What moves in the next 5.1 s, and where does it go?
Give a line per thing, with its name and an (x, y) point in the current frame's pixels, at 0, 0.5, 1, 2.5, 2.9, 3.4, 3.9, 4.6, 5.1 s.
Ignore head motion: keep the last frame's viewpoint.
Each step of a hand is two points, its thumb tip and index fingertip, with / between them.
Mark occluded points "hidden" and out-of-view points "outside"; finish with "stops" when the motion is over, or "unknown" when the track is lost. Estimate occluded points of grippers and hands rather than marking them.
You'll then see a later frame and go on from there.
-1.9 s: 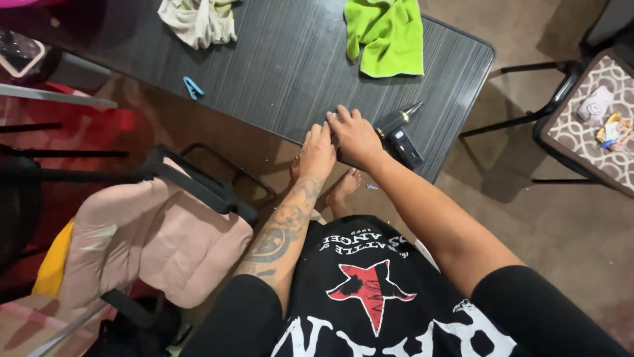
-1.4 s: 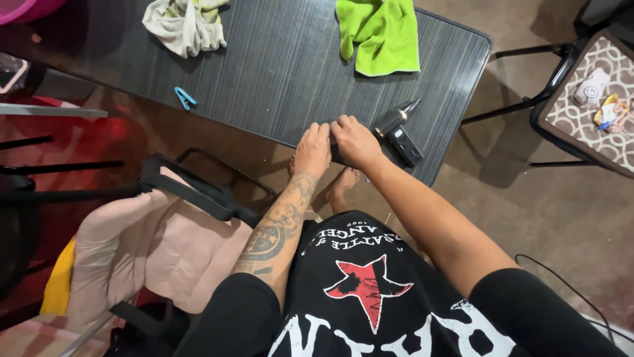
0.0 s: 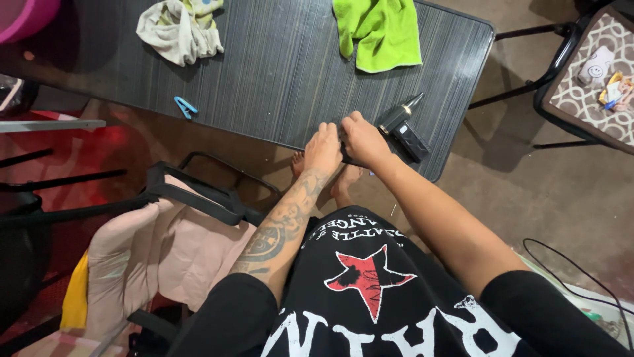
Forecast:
bunch of silver coins: hidden hidden hidden (317, 144) (340, 141) (438, 210) outside outside hidden
left hand: (336, 145)/(333, 135) (335, 146)/(334, 136) (335, 144)/(332, 136) (314, 134)/(321, 134) (339, 121)/(348, 129) (423, 182)/(436, 188) (480, 314)/(484, 324) outside outside
right hand: (347, 137)/(346, 131) (346, 141)/(342, 131) (348, 136)/(346, 131) (349, 130)/(353, 127) (346, 146)/(351, 142) (432, 213)/(449, 199) (485, 345)/(506, 343) outside outside

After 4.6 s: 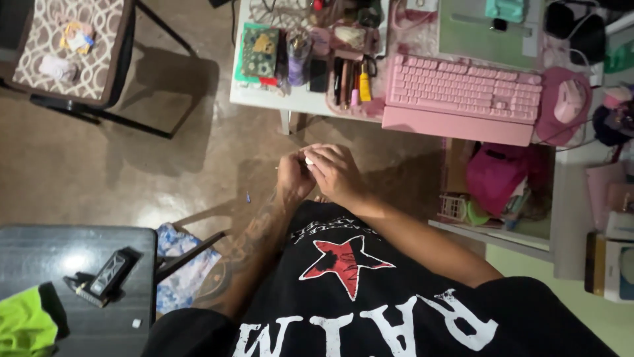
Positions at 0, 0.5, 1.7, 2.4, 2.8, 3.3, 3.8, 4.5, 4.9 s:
left hand: (306, 151)/(315, 145) (293, 120)/(308, 127) (343, 73)/(358, 81) (342, 79)/(350, 80) (347, 77)/(355, 81) (341, 84)/(348, 88) (326, 119)/(312, 117) (239, 294)/(226, 295) (207, 347)/(196, 351)
right hand: (309, 164)/(306, 151) (306, 151)/(298, 129) (365, 4)/outside (366, 8)/(372, 0) (365, 7)/(373, 1) outside/(372, 2) (330, 110)/(321, 98) (232, 275)/(210, 269) (193, 340)/(168, 341)

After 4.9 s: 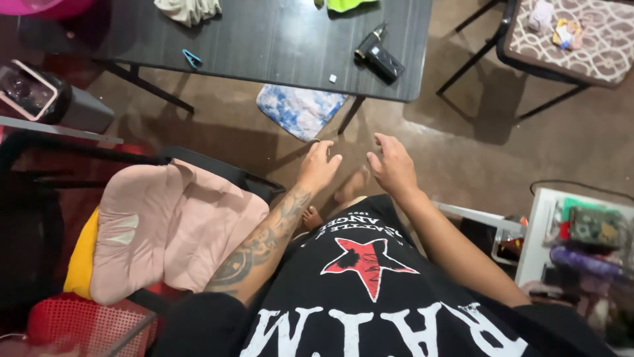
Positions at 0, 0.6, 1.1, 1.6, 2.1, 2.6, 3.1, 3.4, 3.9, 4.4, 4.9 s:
left hand: (339, 158)/(331, 144) (319, 94)/(315, 92) (359, 51)/(359, 53) (472, 145)/(470, 147) (536, 272)/(526, 268) (540, 287)/(539, 280) (541, 280)/(537, 273) (544, 281)/(539, 272) (542, 280)/(535, 272) (541, 279)/(537, 267) (551, 299)/(569, 292)
right hand: (369, 156)/(376, 136) (331, 75)/(335, 71) (358, 58)/(362, 52) (462, 155)/(459, 155) (550, 286)/(561, 284) (588, 300)/(592, 304) (590, 302)/(594, 302) (589, 299)/(597, 295) (576, 297)/(565, 299) (574, 295)/(564, 298) (585, 305)/(607, 311)

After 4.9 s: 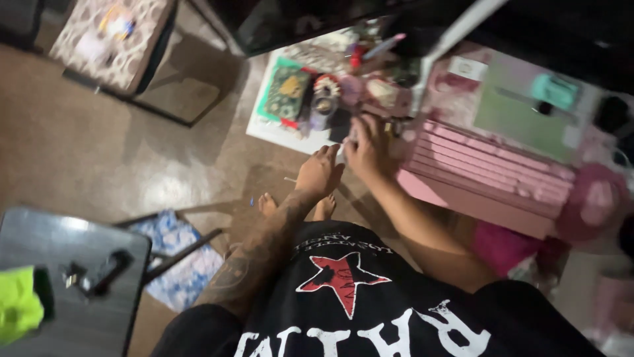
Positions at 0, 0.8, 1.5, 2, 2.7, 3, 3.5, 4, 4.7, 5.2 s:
left hand: (341, 168)/(338, 146) (393, 247)/(420, 220) outside outside outside/(584, 356) outside outside outside outside outside
right hand: (349, 139)/(356, 121) (421, 274)/(457, 275) outside outside outside outside outside outside outside outside

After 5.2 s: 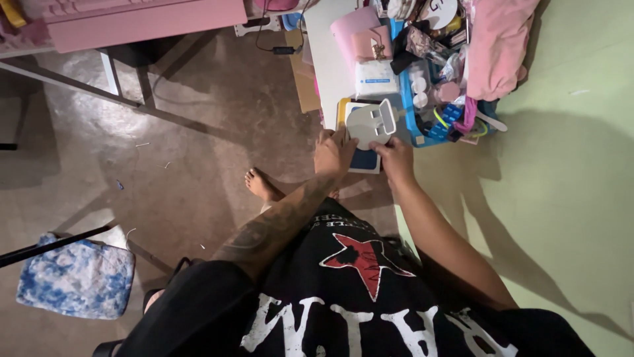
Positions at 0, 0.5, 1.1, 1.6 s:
grey phone stand: (369, 124) (364, 120) (188, 153) outside
white and blue phone box: (364, 140) (359, 136) (202, 167) (1, 287)
left hand: (356, 142)/(345, 127) (347, 133)/(341, 119) (188, 178)/(176, 168) outside
right hand: (372, 143)/(374, 142) (366, 140)/(366, 141) (212, 166)/(224, 164) (7, 274)/(17, 260)

